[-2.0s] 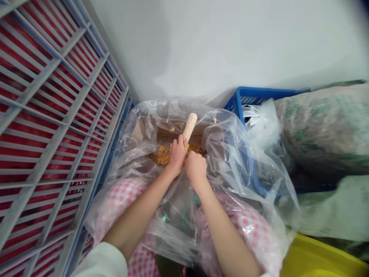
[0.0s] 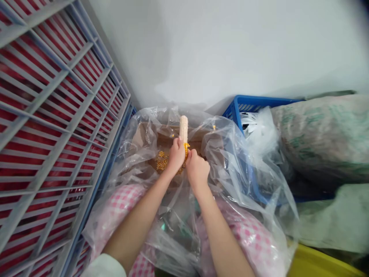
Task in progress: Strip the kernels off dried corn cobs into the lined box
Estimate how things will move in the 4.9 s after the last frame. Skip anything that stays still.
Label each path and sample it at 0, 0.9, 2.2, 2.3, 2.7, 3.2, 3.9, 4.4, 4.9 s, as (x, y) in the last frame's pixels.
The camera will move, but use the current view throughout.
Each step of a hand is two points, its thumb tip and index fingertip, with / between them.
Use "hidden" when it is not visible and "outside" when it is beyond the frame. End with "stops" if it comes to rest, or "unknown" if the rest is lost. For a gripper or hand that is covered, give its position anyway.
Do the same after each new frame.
partly shelled corn cob: (183, 139) (182, 136) (177, 138) (183, 138) (214, 145) (210, 148) (207, 151) (218, 147) (219, 145)
left hand: (180, 138)/(184, 143) (181, 141)/(182, 140) (173, 134)/(180, 142) (178, 135)/(183, 143) (207, 157)/(207, 151) (198, 148)/(199, 143) (199, 142)/(207, 157) (210, 157)/(218, 161) (215, 164)/(213, 160)

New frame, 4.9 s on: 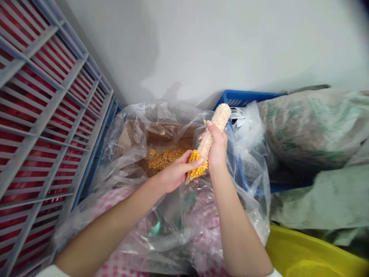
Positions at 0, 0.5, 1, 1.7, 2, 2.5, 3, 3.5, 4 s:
left hand: (205, 162)/(203, 158) (201, 160)/(203, 158) (197, 153)/(204, 150) (201, 165)/(204, 155) (200, 164)/(205, 155) (201, 163)/(207, 160) (195, 154)/(203, 156) (195, 157)/(201, 158) (195, 154)/(207, 164)
right hand: (208, 122)/(207, 130) (204, 122)/(203, 130) (220, 119)/(216, 127) (214, 123)/(211, 130) (214, 122)/(211, 130) (206, 122)/(204, 131) (220, 122)/(215, 129) (214, 123)/(209, 131) (209, 122)/(206, 131)

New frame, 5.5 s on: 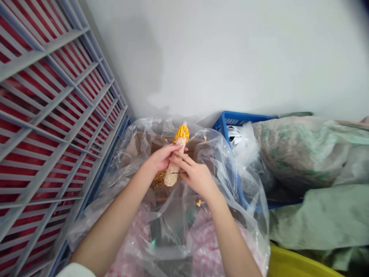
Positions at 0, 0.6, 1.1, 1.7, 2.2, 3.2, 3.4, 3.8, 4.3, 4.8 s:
partly shelled corn cob: (176, 155) (178, 157) (179, 154) (179, 160) (180, 166) (177, 161) (177, 161) (181, 160) (178, 158) (182, 159)
small metal pick with green handle: (179, 172) (194, 163) (205, 157) hidden hidden (203, 158) (203, 158) (203, 156) (203, 155) (211, 158)
right hand: (185, 170)/(172, 160) (201, 152)/(198, 153) (201, 151)/(198, 155) (197, 155)/(194, 161) unknown

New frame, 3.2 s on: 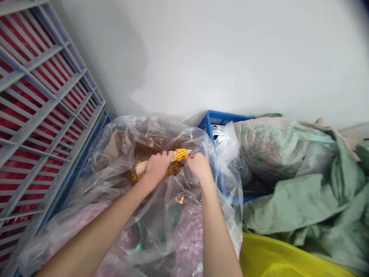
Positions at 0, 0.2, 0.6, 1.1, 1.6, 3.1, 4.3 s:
small metal pick with green handle: (188, 157) (188, 156) (188, 155) (188, 154) (195, 156) (181, 157) (172, 153)
right hand: (187, 157)/(185, 164) (183, 154)/(182, 162) (183, 148)/(181, 159) (188, 155)/(186, 162) (194, 158)/(193, 168) (181, 158)/(179, 166) (173, 152)/(171, 163)

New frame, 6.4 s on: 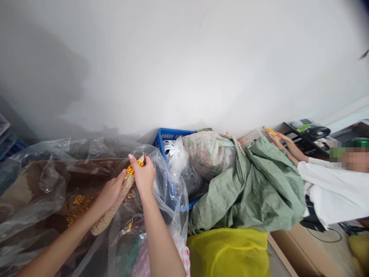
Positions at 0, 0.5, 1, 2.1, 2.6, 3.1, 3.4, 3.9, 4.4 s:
partly shelled corn cob: (119, 195) (124, 194) (123, 195) (120, 197) (126, 193) (127, 189) (127, 191) (124, 192) (126, 195)
right hand: (132, 156)/(137, 162) (132, 158)/(137, 160) (129, 160)/(132, 160) (136, 161)/(134, 164) (124, 161)/(129, 166) (126, 158)/(128, 163) (124, 159)/(128, 164) (118, 162)/(126, 167) (115, 164)/(125, 169)

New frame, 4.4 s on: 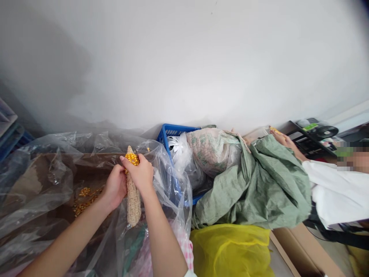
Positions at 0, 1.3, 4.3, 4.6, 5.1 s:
left hand: (129, 168)/(138, 160) (137, 164)/(143, 162) stops
right hand: (122, 158)/(130, 163) (136, 151)/(136, 152) (133, 153)/(129, 159) stops

